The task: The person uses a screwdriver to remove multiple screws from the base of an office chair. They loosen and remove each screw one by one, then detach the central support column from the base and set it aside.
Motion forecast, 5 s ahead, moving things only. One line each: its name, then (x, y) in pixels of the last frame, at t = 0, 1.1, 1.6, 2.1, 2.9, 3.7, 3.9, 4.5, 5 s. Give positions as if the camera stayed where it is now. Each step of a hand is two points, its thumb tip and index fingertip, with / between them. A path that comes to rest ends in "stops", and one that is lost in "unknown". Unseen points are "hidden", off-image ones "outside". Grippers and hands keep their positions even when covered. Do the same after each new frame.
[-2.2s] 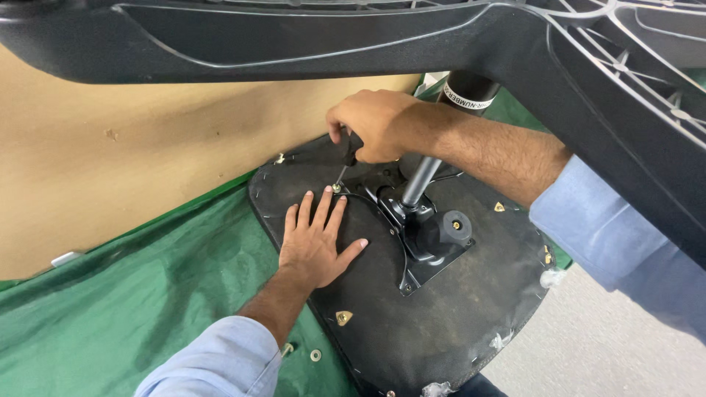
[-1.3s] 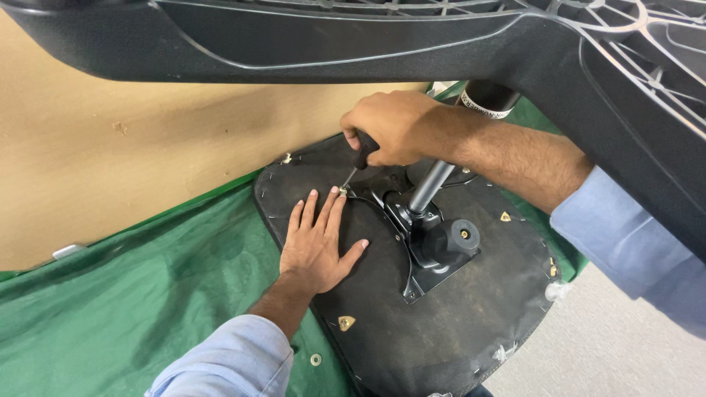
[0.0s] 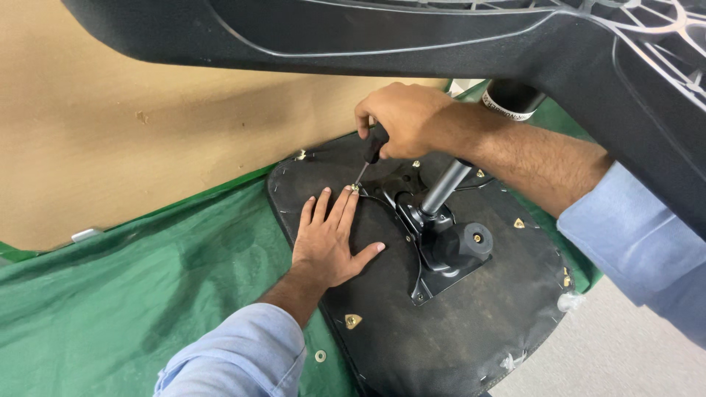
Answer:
right hand: (375, 157)/(364, 133) (369, 142)/(390, 134) (364, 140)/(393, 134) (364, 147)/(359, 137) (379, 142)/(352, 133) (362, 137)/(388, 131) (365, 158)/(346, 135) (364, 140)/(387, 132) (372, 153)/(354, 143)

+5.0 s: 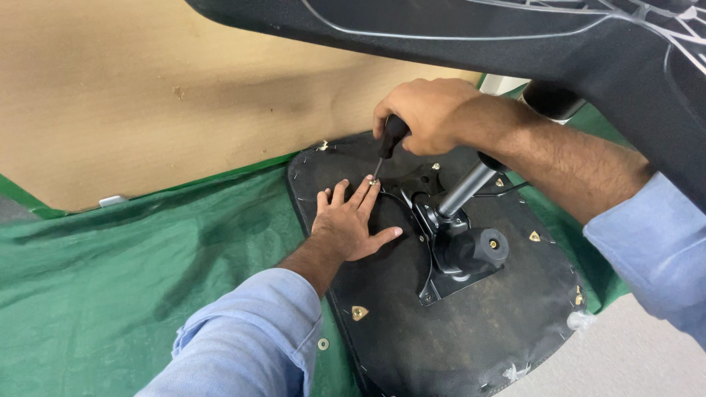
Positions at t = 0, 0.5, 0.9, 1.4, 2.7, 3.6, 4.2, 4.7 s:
right hand: (401, 147)/(383, 136) (392, 151)/(422, 126) (397, 151)/(395, 126) (400, 149)/(392, 131) (391, 136)/(415, 128) (383, 148)/(385, 117) (386, 135)/(406, 125) (379, 142)/(365, 126)

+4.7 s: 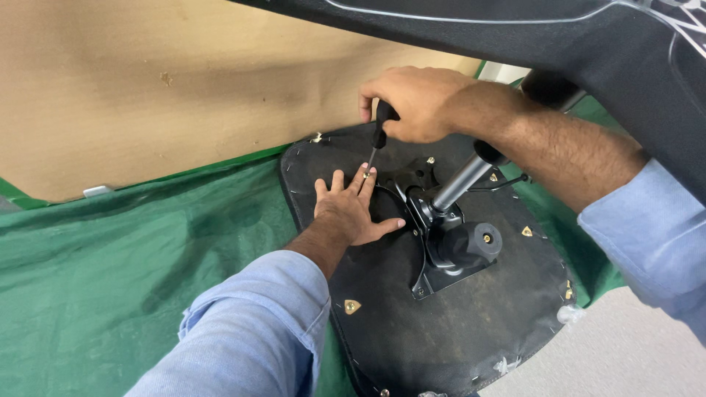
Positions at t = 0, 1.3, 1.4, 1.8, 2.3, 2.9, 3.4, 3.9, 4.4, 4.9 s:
right hand: (378, 131)/(364, 115) (388, 125)/(431, 131) (388, 130)/(400, 115) (385, 131)/(385, 124) (390, 136)/(375, 114) (392, 118)/(407, 111) (382, 128)/(368, 104) (369, 125)/(364, 99) (391, 123)/(379, 100) (383, 123)/(388, 108)

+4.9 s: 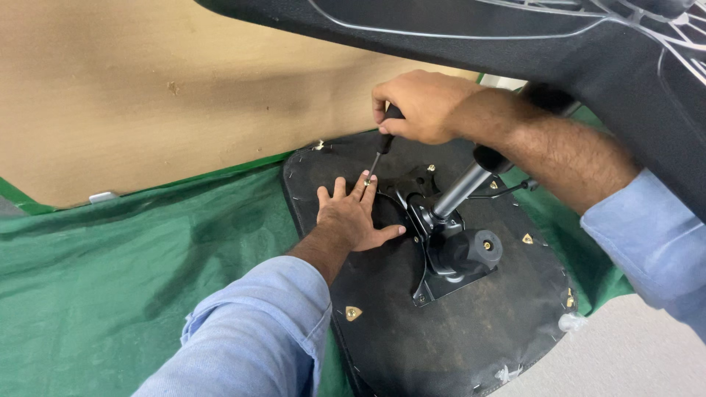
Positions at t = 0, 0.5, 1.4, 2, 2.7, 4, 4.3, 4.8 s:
black-handled screwdriver: (385, 142) (382, 138) (385, 141) (380, 146) (382, 147) (383, 149) (389, 129) (433, 292)
brass screw with washer: (367, 182) (367, 182) (366, 181) (366, 181) (368, 182) (365, 182) (359, 178) (352, 260)
left hand: (401, 231)/(372, 179) (401, 231)/(371, 178) (400, 230)/(370, 179) (400, 231)/(371, 180) (401, 231)/(371, 180) (400, 230)/(369, 179) (391, 223)/(364, 174) (351, 272)/(357, 262)
right hand: (383, 131)/(388, 116) (382, 127)/(361, 113) (373, 145)/(365, 114) (374, 136)/(376, 123) (377, 138)/(378, 124) (383, 136)/(404, 119) (402, 134)/(405, 114) (443, 325)/(424, 298)

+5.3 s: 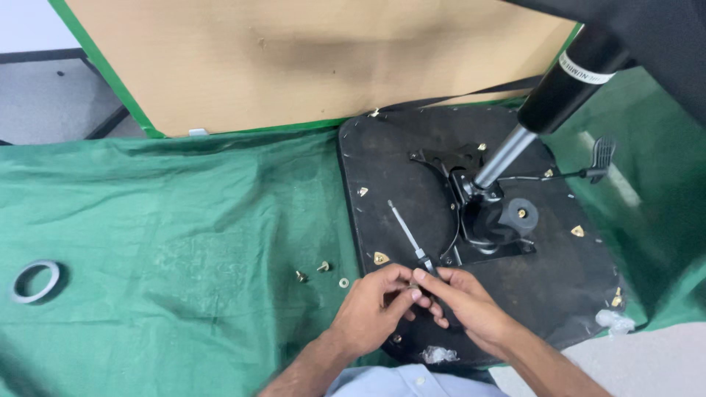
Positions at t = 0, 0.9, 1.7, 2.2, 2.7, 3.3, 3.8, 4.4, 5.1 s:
black-handled screwdriver: (425, 261) (430, 270) (488, 275) (518, 308) (536, 302) (602, 268) (614, 259) (606, 235) (608, 100)
brass screw with washer: (414, 285) (411, 285) (296, 260) (328, 231) stops
black office chair: (480, 198) (480, 198) (480, 198) (480, 198) (492, 201) (490, 185) (448, 187) (424, 189) (422, 181)
left hand: (412, 291)/(417, 285) (415, 295)/(412, 277) (306, 262)/(298, 267) (665, 268)/(584, 153) outside/(683, 115) (596, 17)/(578, 38) (480, 24)/(487, 30) (526, 151)/(494, 139) (544, 181)/(527, 186)
right hand: (416, 273)/(412, 290) (419, 277)/(418, 295) (465, 269)/(478, 304) (500, 282)/(507, 310) (514, 285)/(522, 324) (576, 269)/(588, 305) (583, 254)/(587, 286) (583, 242)/(587, 255) (566, 107)/(566, 89)

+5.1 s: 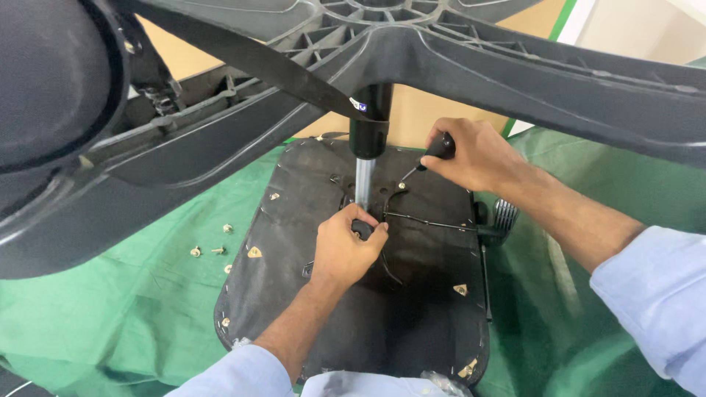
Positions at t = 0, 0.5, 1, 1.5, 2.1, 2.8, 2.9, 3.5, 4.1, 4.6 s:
black-handled screwdriver: (430, 157) (416, 158) (425, 162) (415, 168) (410, 295) (419, 283) (428, 255) (424, 152) stops
right hand: (426, 161)/(435, 146) (409, 165)/(433, 148) (426, 164)/(428, 155) (429, 180)/(414, 166) (384, 258)/(383, 205) (427, 316)/(420, 269) (440, 271)/(435, 240) (419, 157)/(424, 127) stops

